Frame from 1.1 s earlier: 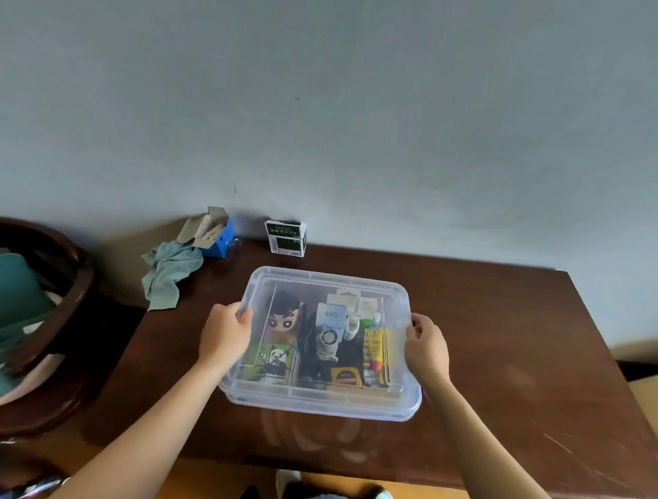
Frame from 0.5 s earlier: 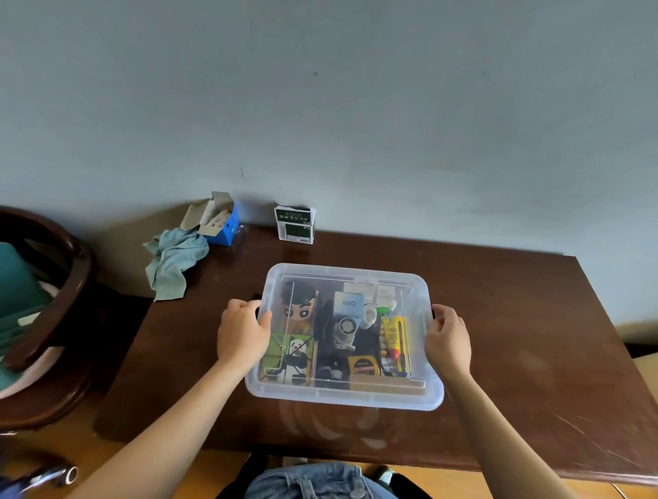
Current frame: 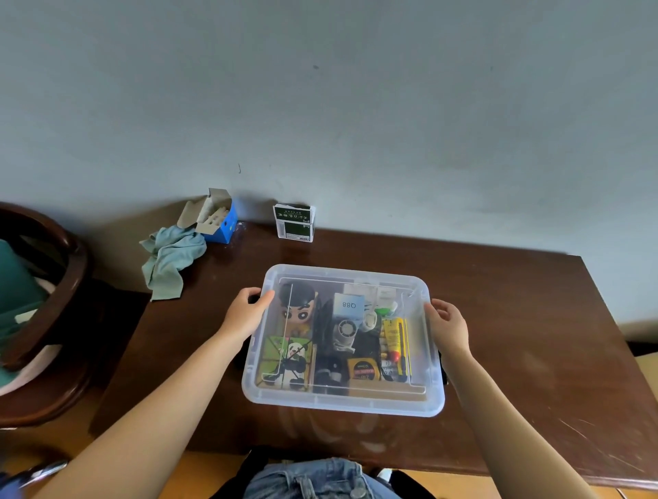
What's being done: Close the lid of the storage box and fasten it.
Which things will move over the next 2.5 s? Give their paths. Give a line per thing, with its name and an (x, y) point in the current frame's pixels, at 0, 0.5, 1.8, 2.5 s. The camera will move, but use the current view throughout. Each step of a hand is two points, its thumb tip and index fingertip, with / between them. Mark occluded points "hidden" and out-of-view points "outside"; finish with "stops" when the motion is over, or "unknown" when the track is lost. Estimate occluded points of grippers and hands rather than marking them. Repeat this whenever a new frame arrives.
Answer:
left hand: (271, 288)/(260, 288) (269, 296)/(260, 307) (259, 314)/(252, 305) (247, 319)/(245, 314)
right hand: (426, 302)/(432, 301) (425, 303)/(441, 316) (422, 335)/(428, 315) (443, 336)/(426, 334)

